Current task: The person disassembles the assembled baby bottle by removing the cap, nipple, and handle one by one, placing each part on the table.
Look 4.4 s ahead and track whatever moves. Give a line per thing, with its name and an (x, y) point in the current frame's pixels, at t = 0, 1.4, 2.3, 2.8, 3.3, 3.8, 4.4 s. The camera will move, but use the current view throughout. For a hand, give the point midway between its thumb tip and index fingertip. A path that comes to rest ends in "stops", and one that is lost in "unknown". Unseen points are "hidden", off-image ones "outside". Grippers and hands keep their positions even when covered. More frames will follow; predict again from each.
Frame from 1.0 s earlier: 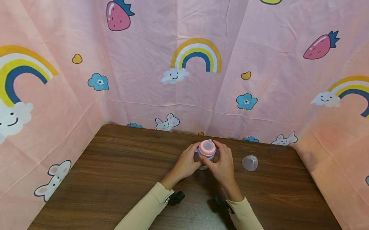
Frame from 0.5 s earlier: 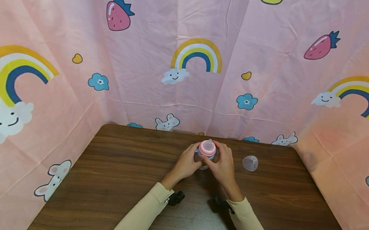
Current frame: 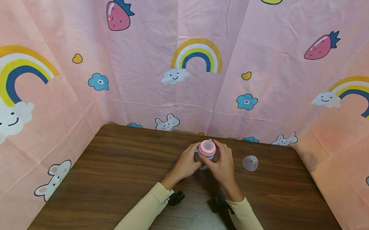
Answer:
pink bottle nipple ring with weighted straw: (208, 148) (207, 148) (208, 147) (208, 146) (209, 145) (211, 144) (214, 143)
right hand: (201, 148) (201, 148) (201, 147) (201, 146) (203, 145) (205, 144) (207, 142)

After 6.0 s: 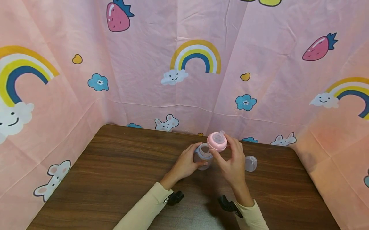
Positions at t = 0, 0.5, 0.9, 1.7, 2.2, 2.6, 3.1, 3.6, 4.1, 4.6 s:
pink bottle nipple ring with weighted straw: (217, 141) (219, 140) (221, 140) (225, 139) (227, 139) (230, 138) (233, 137) (233, 137) (236, 137) (238, 137)
right hand: (211, 142) (213, 141) (215, 140) (218, 140) (221, 139) (224, 138) (227, 138) (226, 138) (229, 138) (232, 137)

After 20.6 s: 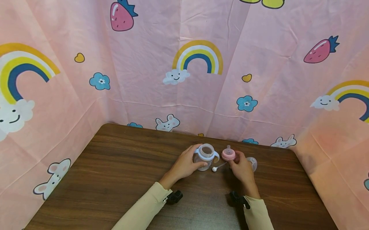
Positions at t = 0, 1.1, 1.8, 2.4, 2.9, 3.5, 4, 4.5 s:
right hand: (227, 156) (226, 157) (227, 156) (228, 153) (226, 150) (215, 156) (212, 158) (211, 158)

